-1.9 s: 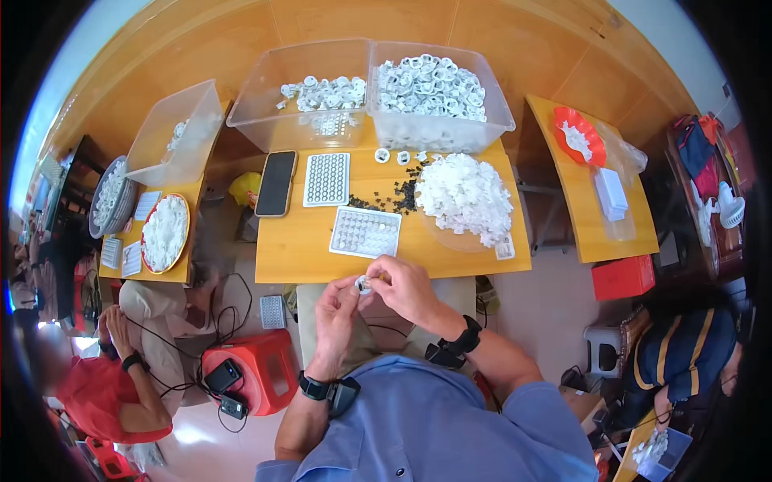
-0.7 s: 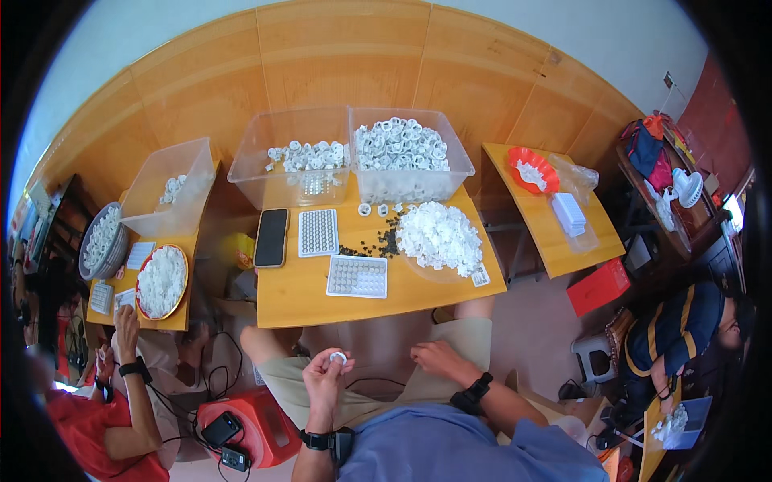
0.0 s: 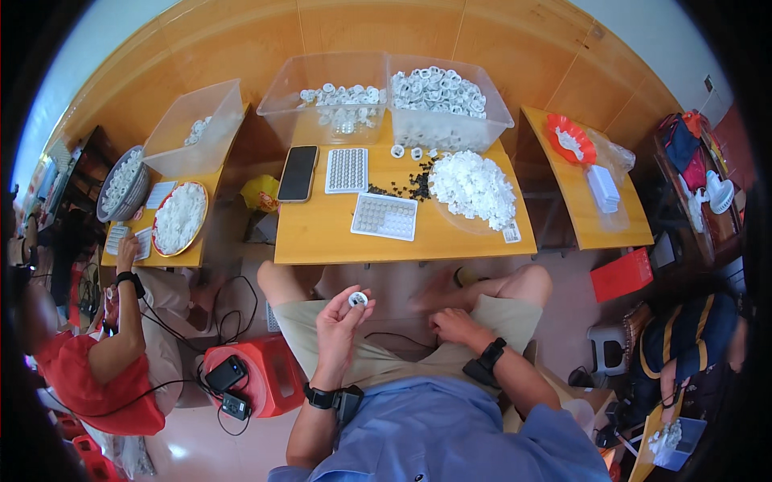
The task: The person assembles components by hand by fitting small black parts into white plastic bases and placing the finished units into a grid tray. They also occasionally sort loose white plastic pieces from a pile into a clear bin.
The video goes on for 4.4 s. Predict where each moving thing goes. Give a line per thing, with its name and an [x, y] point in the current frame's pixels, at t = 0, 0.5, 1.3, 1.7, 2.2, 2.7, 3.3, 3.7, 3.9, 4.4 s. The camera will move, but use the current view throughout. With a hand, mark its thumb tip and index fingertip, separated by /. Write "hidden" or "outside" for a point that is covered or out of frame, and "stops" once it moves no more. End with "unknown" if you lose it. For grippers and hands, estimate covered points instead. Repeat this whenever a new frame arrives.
round white plastic base: [357, 300] [367, 272] [355, 234] [355, 233] [354, 236] [365, 238] stops
small white plastic cover: hidden hidden hidden hidden [467, 210] [376, 225] [372, 227] [370, 225] hidden hidden
left hand: [360, 305]/[358, 287] [370, 269]/[372, 261] [357, 229]/[359, 224] [358, 231]/[358, 222] [355, 238]/[357, 228] [362, 244]/[363, 229] [357, 236]/[366, 227] stops
right hand: [434, 328]/[431, 325] [411, 323]/[412, 314] [401, 322]/[399, 320] [470, 217]/[469, 214] [469, 217]/[469, 211] [385, 224]/[381, 219] [379, 226]/[376, 220] [377, 223]/[377, 220] [374, 223]/[374, 220] [374, 226]/[373, 225]

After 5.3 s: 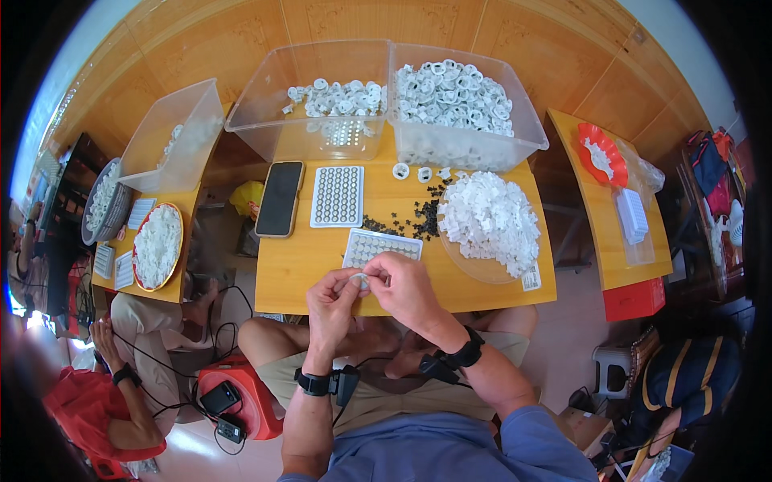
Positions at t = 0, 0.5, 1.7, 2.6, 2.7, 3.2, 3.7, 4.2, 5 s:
round white plastic base: [401, 171] [401, 171] [401, 171] [400, 189] [388, 202] [358, 268] [355, 271] [361, 268] [365, 270]
left hand: [357, 280]/[361, 269] [356, 285]/[359, 264] [354, 277]/[356, 257] [353, 273]/[360, 265] [352, 272]/[359, 265] [346, 271]/[354, 256] [342, 270]/[350, 260] [358, 271]/[359, 258] [351, 270]/[363, 258]
right hand: [371, 276]/[371, 269] [371, 275]/[370, 266] [368, 271]/[368, 266] [408, 181]/[408, 178] [393, 197]/[397, 194] [364, 260]/[367, 257] [403, 241]/[403, 238] [405, 250]/[406, 249] [401, 260]/[403, 259]

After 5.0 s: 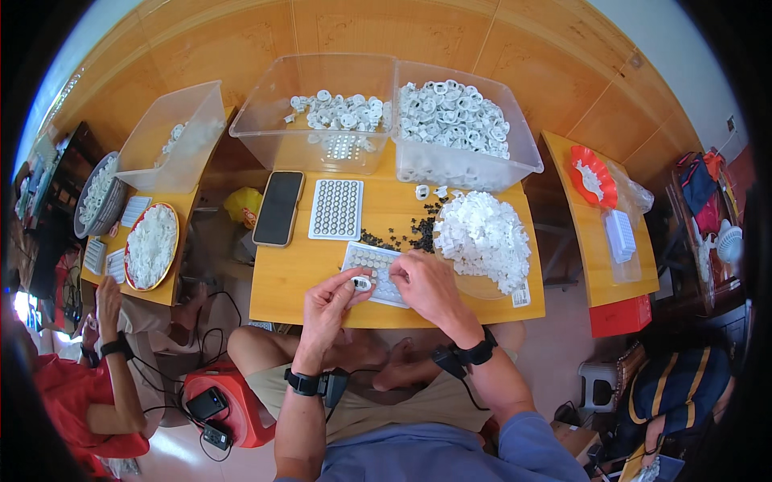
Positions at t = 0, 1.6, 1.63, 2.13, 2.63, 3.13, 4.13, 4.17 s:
right hand: [396, 275]/[398, 273] [376, 286]/[374, 283] [375, 286]/[373, 283] [375, 281]/[376, 281] [400, 261]/[398, 259] [393, 267]/[394, 263] [372, 284]/[370, 278] [372, 284]/[371, 278]

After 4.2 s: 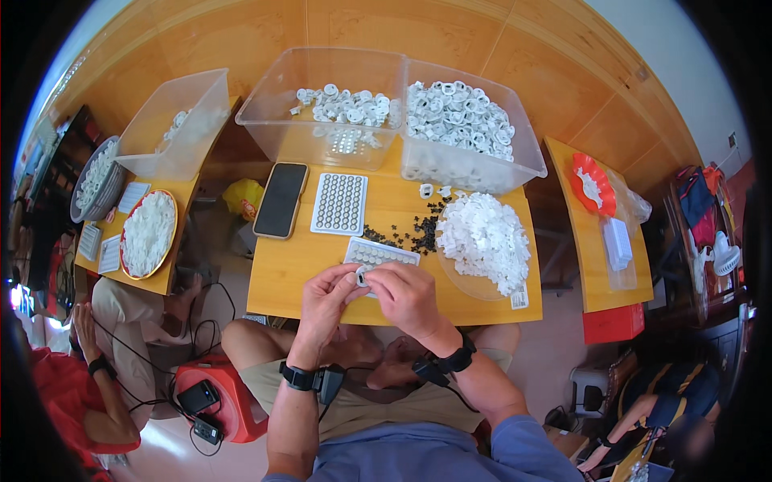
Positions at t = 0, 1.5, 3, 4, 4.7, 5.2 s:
small white plastic cover: hidden hidden hidden [443, 270] [366, 271] [362, 273]
right hand: [374, 280]/[373, 274] [373, 278]/[374, 275] [418, 296]/[418, 293] [445, 275]/[446, 266] [379, 276]/[377, 271] [374, 275]/[371, 271]

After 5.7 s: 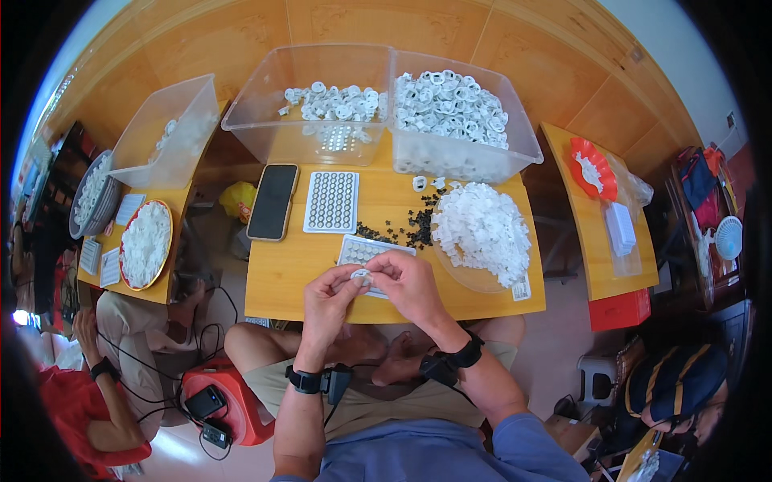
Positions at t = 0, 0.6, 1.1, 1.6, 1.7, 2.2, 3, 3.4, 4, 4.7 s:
left hand: [359, 279]/[361, 268] [354, 277]/[357, 264] [354, 282]/[356, 262] [353, 282]/[355, 263] [353, 282]/[355, 264] [353, 282]/[354, 265] [353, 279]/[350, 258] [354, 276]/[352, 260] [356, 279]/[359, 270] [324, 257]/[322, 249]
right hand: [372, 275]/[372, 267] [370, 273]/[370, 265] [372, 273]/[371, 265] [369, 274]/[370, 266] [369, 275]/[370, 266] [367, 273]/[369, 265] [366, 272]/[367, 267] [447, 167]/[450, 156] [291, 358]/[293, 355] [470, 212]/[468, 203]

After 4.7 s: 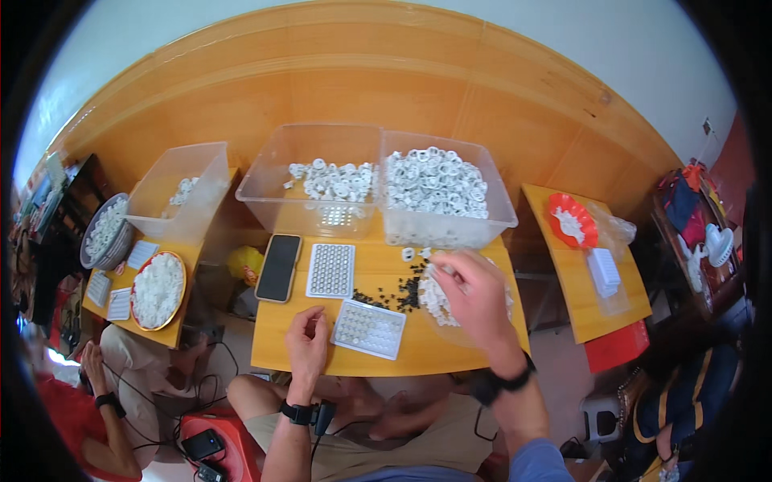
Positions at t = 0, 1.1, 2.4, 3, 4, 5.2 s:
round white plastic base: [408, 254] [347, 311] [337, 314] [343, 319] stops
left hand: [323, 319]/[322, 312] [328, 327]/[325, 313] [327, 317]/[332, 304] [335, 323]/[341, 310] stops
right hand: [446, 277]/[445, 270] [355, 312]/[355, 311] [380, 322]/[379, 322] [355, 318]/[355, 316] [366, 316]/[366, 313] [363, 321]/[361, 315]

